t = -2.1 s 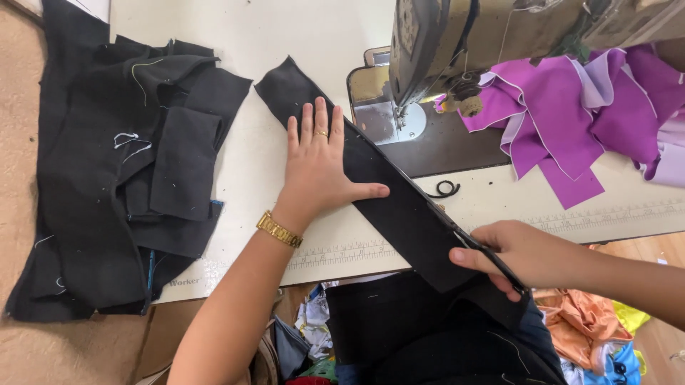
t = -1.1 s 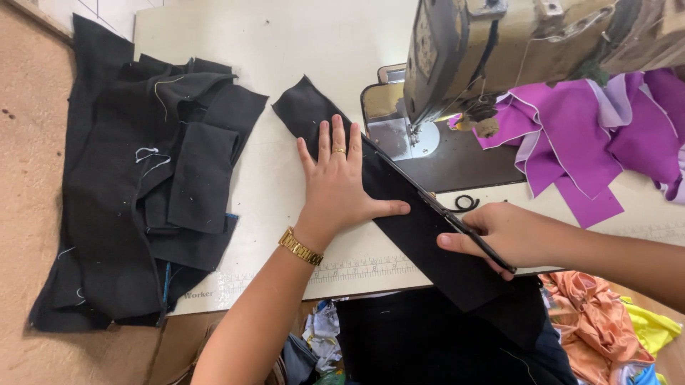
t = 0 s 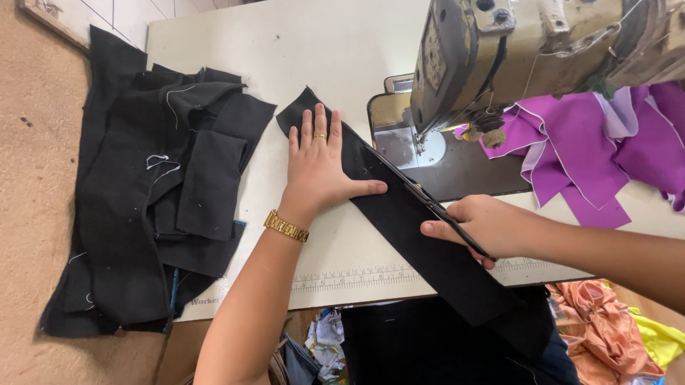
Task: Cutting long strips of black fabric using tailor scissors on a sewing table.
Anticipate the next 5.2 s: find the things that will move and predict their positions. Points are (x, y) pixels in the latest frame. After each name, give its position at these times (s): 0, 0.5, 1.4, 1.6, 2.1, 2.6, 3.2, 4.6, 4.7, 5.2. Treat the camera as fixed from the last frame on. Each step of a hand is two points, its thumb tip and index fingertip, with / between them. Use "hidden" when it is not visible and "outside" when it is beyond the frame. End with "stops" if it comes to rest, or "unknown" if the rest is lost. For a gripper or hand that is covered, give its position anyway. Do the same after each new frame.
black-handled tailor scissors: (428, 200) (409, 189) (393, 177) (392, 176) (388, 172) (377, 161) (377, 163) (376, 160) (382, 164) (527, 236)
long black fabric strip: (400, 216) (400, 216) (400, 216) (400, 216) (400, 216) (400, 216) (400, 216) (400, 216) (400, 216) (406, 240)
thin curled black fabric trimming: (380, 132) (380, 132) (380, 132) (380, 132) (380, 132) (380, 132) (380, 132) (380, 132) (380, 132) (501, 250)
left hand: (391, 193)/(335, 114) (375, 168)/(322, 115) (366, 163)/(317, 115) (366, 162)/(318, 115) (368, 165)/(320, 117) (370, 167)/(321, 118) (371, 166)/(319, 118) (359, 161)/(321, 120) (354, 159)/(328, 122) (332, 146)/(319, 116)
right hand: (424, 226)/(458, 248) (406, 220)/(440, 238) (387, 205)/(424, 223) (385, 200)/(418, 221) (372, 191)/(411, 212) (371, 185)/(405, 205) (366, 183)/(405, 204) (396, 197)/(423, 195) (426, 205)/(438, 190) (562, 279)/(564, 255)

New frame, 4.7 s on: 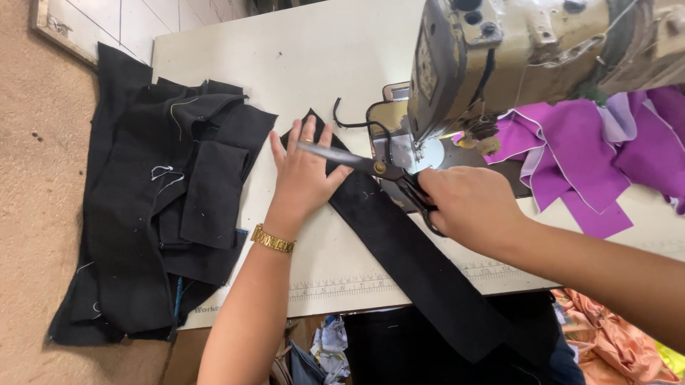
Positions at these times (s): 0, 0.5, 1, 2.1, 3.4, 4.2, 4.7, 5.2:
black-handled tailor scissors: (381, 169) (528, 238) outside (531, 279) (524, 267) (552, 234) (514, 272) (512, 289)
long black fabric strip: (400, 244) (399, 240) (464, 290) (459, 341) stops
long black fabric strip: (122, 216) (122, 216) (122, 216) (122, 216) (371, 206) (381, 199) (373, 209) (375, 210)
thin curled black fabric trimming: (377, 124) (472, 238) hidden hidden hidden hidden hidden hidden
left hand: (354, 165)/(329, 129) (332, 153)/(320, 124) (407, 248)/(393, 251) (273, 311)/(254, 311) (319, 181)/(308, 159) (388, 332)/(385, 291) (294, 159)/(295, 162) (320, 162)/(320, 161)
right hand: (426, 209)/(437, 195) (564, 282)/(565, 258) (649, 342)/(680, 315) (555, 334)/(553, 310) (591, 332)/(556, 293) (607, 307)/(573, 276) (566, 335)/(590, 326) (568, 357)/(580, 345)

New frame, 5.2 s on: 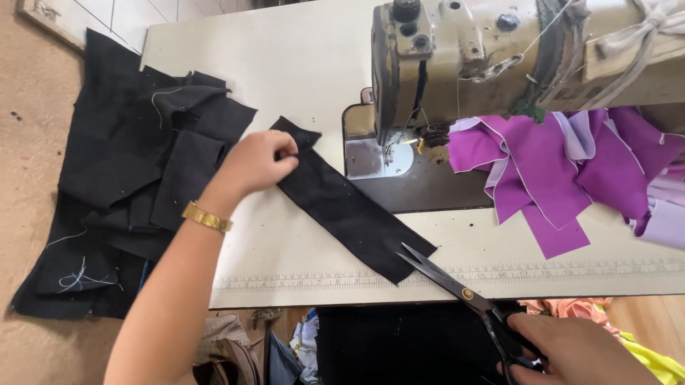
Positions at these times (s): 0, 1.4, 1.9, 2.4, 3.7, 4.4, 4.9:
black-handled tailor scissors: (471, 296) (473, 295) (472, 299) (466, 300) (460, 299) (454, 296) (454, 295)
long black fabric strip: (342, 209) (320, 187) (320, 187) (339, 202) (363, 225) (378, 243) (377, 243)
left hand: (290, 157)/(291, 157) (394, 273)/(339, 201) (395, 274)/(339, 201) (412, 296)/(356, 216) (402, 278)/(356, 190) (421, 299)/(370, 207) (423, 301)/(368, 206)
right hand: (516, 367)/(529, 356) (515, 357)/(517, 353) (504, 362)/(528, 367) (481, 356)/(508, 350) (470, 350)/(502, 362) (459, 343)/(487, 350) (464, 341)/(504, 358)

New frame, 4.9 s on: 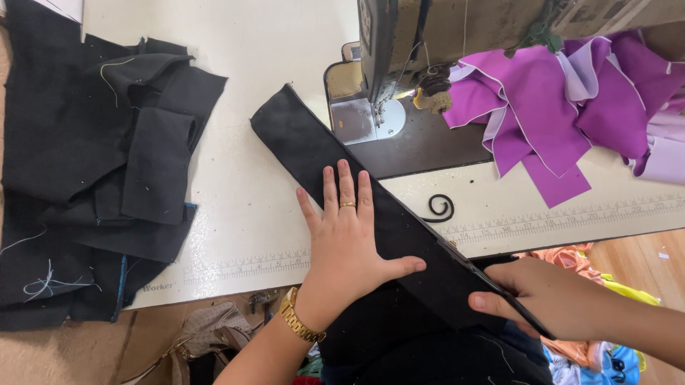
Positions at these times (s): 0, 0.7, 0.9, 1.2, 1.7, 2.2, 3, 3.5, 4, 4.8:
black-handled tailor scissors: (458, 255) (457, 253) (456, 254) (449, 255) (440, 256) (437, 254) (439, 252) (437, 252) (440, 250) (431, 242)
long black fabric strip: (375, 210) (352, 186) (352, 189) (353, 194) (353, 200) (363, 213) (359, 206) (372, 217) (375, 221) (377, 225)
left hand: (426, 264)/(363, 170) (384, 210)/(322, 122) (390, 218)/(324, 129) (399, 230)/(331, 140) (401, 235)/(333, 143) (419, 257)/(343, 160) (377, 215)/(321, 135) (404, 240)/(336, 151) (412, 251)/(341, 159) (421, 261)/(347, 166)
right hand: (472, 299)/(513, 311) (487, 318)/(503, 317) (497, 313)/(488, 314) (481, 309)/(508, 313) (465, 312)/(496, 320) (452, 303)/(484, 314) (456, 302)/(493, 313) (450, 300)/(486, 314) (451, 297)/(487, 308) (436, 285)/(474, 297)

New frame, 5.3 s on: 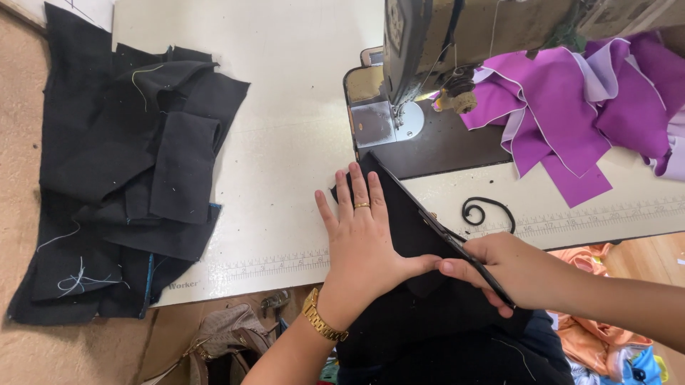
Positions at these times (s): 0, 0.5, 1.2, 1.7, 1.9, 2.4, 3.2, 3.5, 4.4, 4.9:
black-handled tailor scissors: (439, 229) (425, 212) (440, 205) (507, 134) (510, 140) stops
long black fabric strip: (398, 227) (398, 227) (398, 227) (393, 249) (401, 257) (469, 365) (435, 308) (439, 304) stops
long black fabric strip: (185, 167) (185, 167) (185, 167) (185, 167) (185, 167) (185, 167) (182, 164) (196, 174) (338, 193) (357, 148)
thin curled black fabric trimming: (488, 217) (488, 217) (488, 217) (488, 217) (479, 234) hidden hidden hidden hidden hidden
left hand: (445, 262)/(371, 170) (445, 260)/(369, 170) (429, 241)/(367, 171) (382, 224)/(374, 206) (394, 251)/(392, 235) outside (192, 200)/(134, 189) (186, 187)/(180, 190) (325, 161)/(277, 116) (305, 107)/(260, 71)
right hand: (440, 263)/(483, 284) (425, 246)/(454, 271) (455, 241)/(492, 255) (540, 180)/(539, 153) (488, 232)/(473, 187) (502, 361)/(474, 349) (517, 330)/(490, 289) (511, 337)/(479, 305) (431, 294)/(413, 247) (476, 267)/(465, 222)

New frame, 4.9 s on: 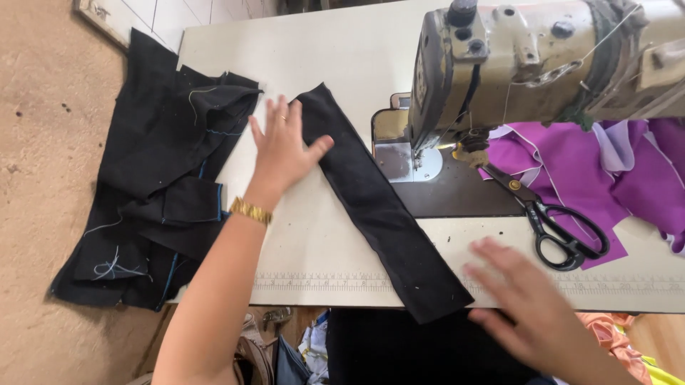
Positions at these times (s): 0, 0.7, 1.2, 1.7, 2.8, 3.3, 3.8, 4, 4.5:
black-handled tailor scissors: (522, 192) (520, 190) (529, 252) (505, 329) (493, 309) (482, 296) (481, 297) (483, 299) (476, 294)
long black fabric strip: (375, 203) (375, 203) (362, 183) (350, 180) (347, 179) (356, 190) (359, 191) (359, 191) (377, 209)
left hand: (333, 139)/(297, 103) (418, 228)/(366, 154) (436, 279)/(404, 209) (426, 272)/(379, 190) unknown
right hand: (476, 313)/(469, 267) (555, 253)/(563, 217) (561, 309)/(545, 296) outside (526, 374)/(536, 374) (510, 354)/(518, 351) (506, 356)/(524, 365) (512, 356)/(527, 362) (490, 348)/(522, 352)

